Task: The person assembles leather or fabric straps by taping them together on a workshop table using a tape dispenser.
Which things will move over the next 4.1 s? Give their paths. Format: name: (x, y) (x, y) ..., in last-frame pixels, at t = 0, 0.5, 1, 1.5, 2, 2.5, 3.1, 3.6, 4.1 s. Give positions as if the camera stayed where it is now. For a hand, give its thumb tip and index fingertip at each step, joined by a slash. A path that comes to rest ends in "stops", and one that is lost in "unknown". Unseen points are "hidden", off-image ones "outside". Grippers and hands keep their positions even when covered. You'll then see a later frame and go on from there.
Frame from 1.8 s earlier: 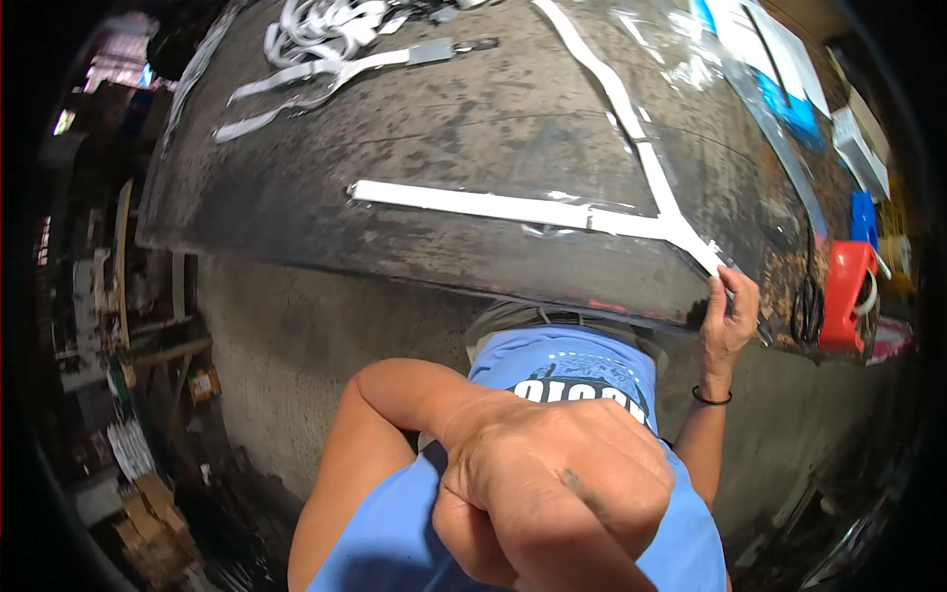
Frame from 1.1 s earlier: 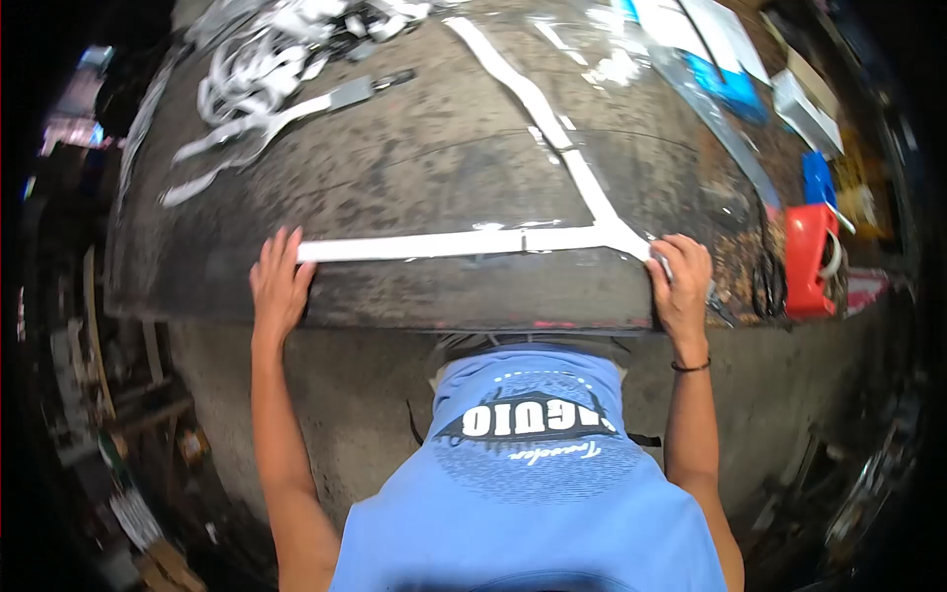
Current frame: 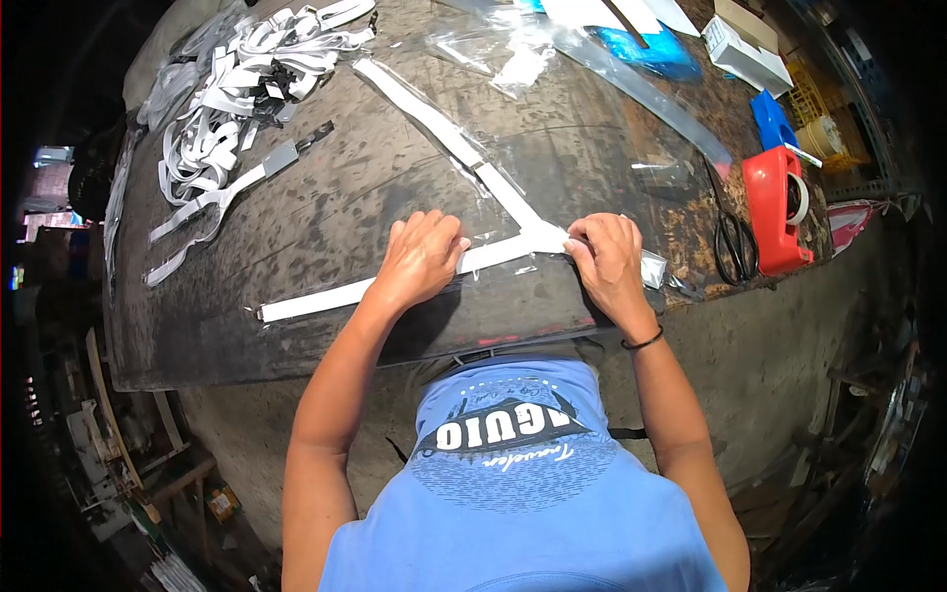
left hand: (463, 245)/(453, 242) (475, 239)/(465, 235) (501, 238)/(486, 238) (502, 237)/(492, 235) (515, 235)/(505, 234) (479, 204)/(478, 161) (464, 186)/(459, 147) (426, 94)/(413, 68) unknown
right hand: (569, 249)/(573, 233) (561, 244)/(568, 235) (570, 237)/(575, 213) (565, 231)/(572, 227) (566, 234)/(572, 230) (539, 180)/(541, 179) (503, 191)/(523, 190) (513, 177)/(534, 185) (511, 176)/(531, 186)

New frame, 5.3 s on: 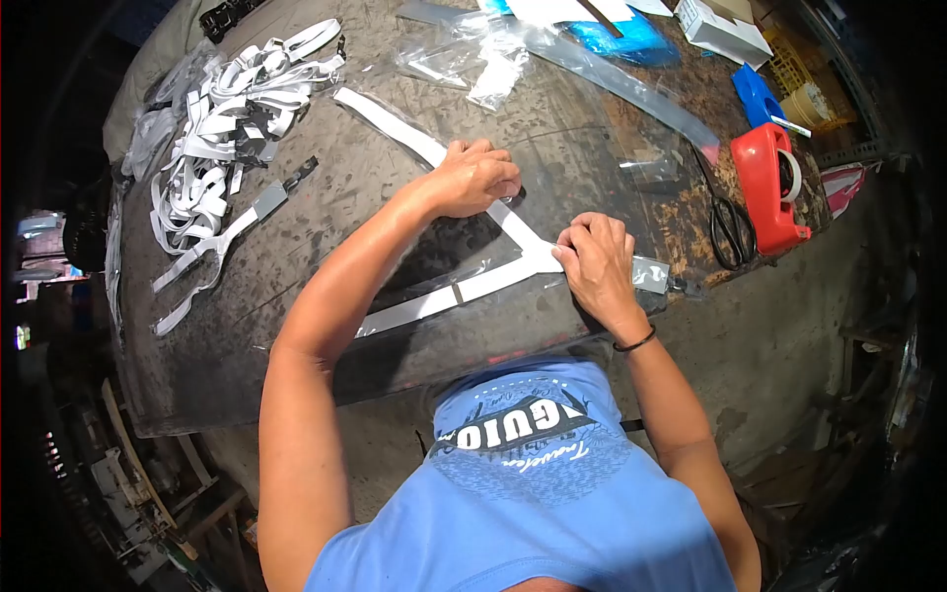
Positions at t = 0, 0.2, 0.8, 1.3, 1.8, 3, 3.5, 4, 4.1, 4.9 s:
piece of clear adhesive tape: hidden hidden hidden hidden hidden hidden (797, 209) (802, 233) (803, 235) (780, 273)
left hand: (508, 190)/(508, 191) (518, 201)/(518, 202) (543, 215)/(540, 217) (525, 213)/(539, 183) (546, 270)/(548, 224) (556, 344)/(547, 343) (556, 336)/(548, 338) stops
right hand: (560, 252)/(567, 246) (560, 250)/(567, 245) (570, 247)/(572, 237) (600, 254)/(598, 239) (594, 275)/(602, 259) (810, 259)/(795, 267) (798, 207)/(794, 214) (802, 236)/(813, 221) (803, 238)/(813, 223) (779, 279)/(804, 239)

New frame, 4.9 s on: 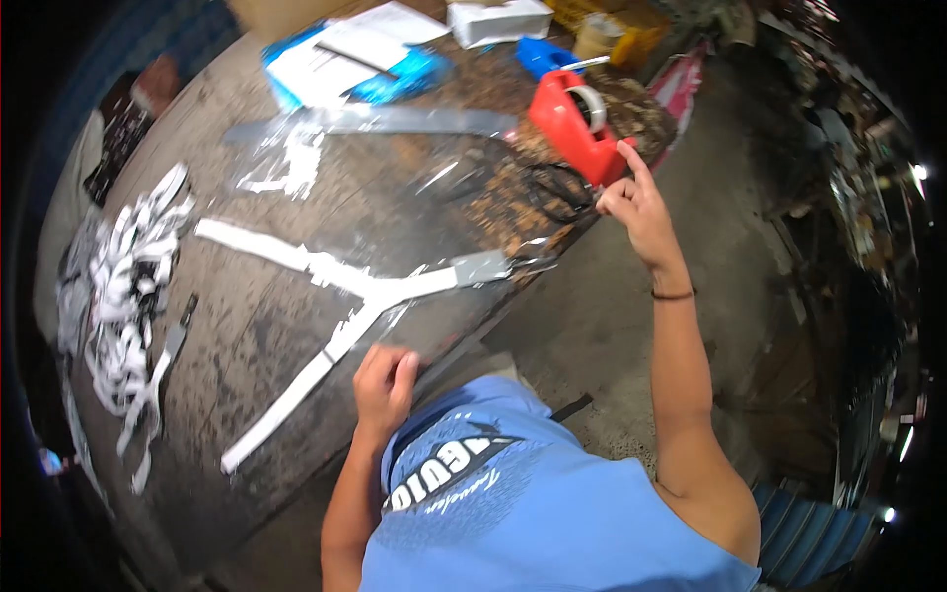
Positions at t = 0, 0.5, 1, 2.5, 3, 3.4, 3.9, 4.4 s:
piece of clear adhesive tape: (608, 192) (419, 298) (424, 291) (402, 249) (404, 246) (404, 246) (406, 240) (401, 231)
left hand: (413, 356)/(409, 359) (405, 309)/(403, 307) (369, 344)/(348, 309) (346, 315)/(336, 321) (351, 311)/(341, 309) (411, 347)/(390, 305) (411, 344)/(389, 303) (379, 334)/(370, 320)
right hand: (608, 198)/(618, 147) (442, 310)/(423, 242) (422, 301)/(428, 298) (425, 293)/(401, 246) (427, 293)/(403, 243) (426, 292)/(402, 244) (429, 287)/(404, 241) (422, 275)/(400, 232)

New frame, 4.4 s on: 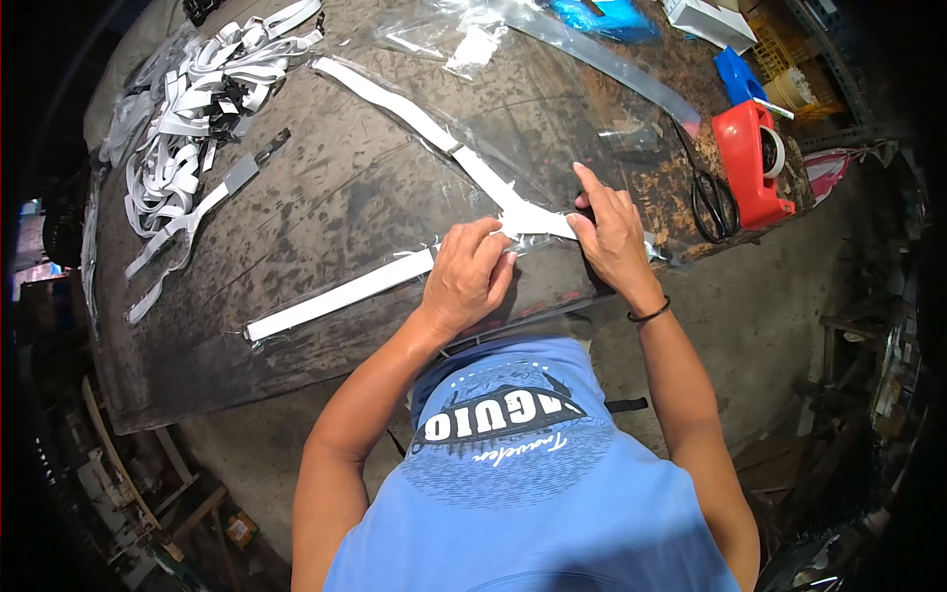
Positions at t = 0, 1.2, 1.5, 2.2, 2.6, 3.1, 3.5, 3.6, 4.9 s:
piece of clear adhesive tape: (577, 167) (516, 181) (512, 194) (519, 189) (536, 179) (547, 141) (549, 138) (545, 138) (542, 214)
left hand: (506, 258)/(507, 240) (519, 267)/(524, 232) (519, 266)/(523, 231) (518, 266)/(524, 228) (515, 268)/(528, 230) (511, 264)/(525, 230) (511, 263)/(524, 230) (513, 262)/(524, 231) (519, 258)/(529, 225)
right hand: (575, 220)/(578, 168) (546, 209)/(516, 182) (539, 216)/(508, 192) (543, 215)/(518, 189) (559, 214)/(538, 177) (545, 207)/(550, 140) (543, 206)/(551, 138) (542, 204)/(550, 137) (551, 219)/(558, 212)

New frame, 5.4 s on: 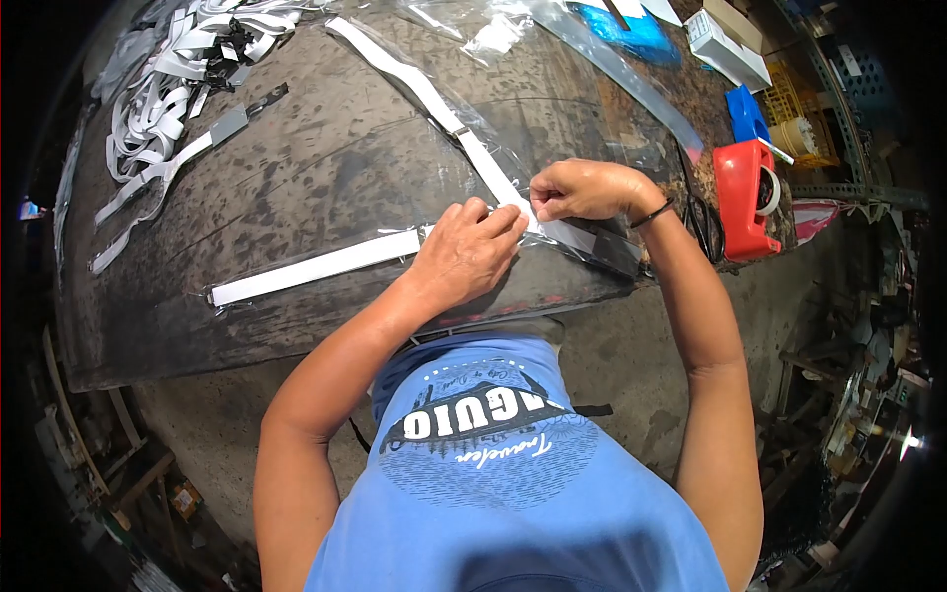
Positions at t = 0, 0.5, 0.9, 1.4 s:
right hand: (543, 218)/(548, 212) (541, 225)/(543, 213) (547, 188)/(563, 163) (549, 188)/(579, 133)

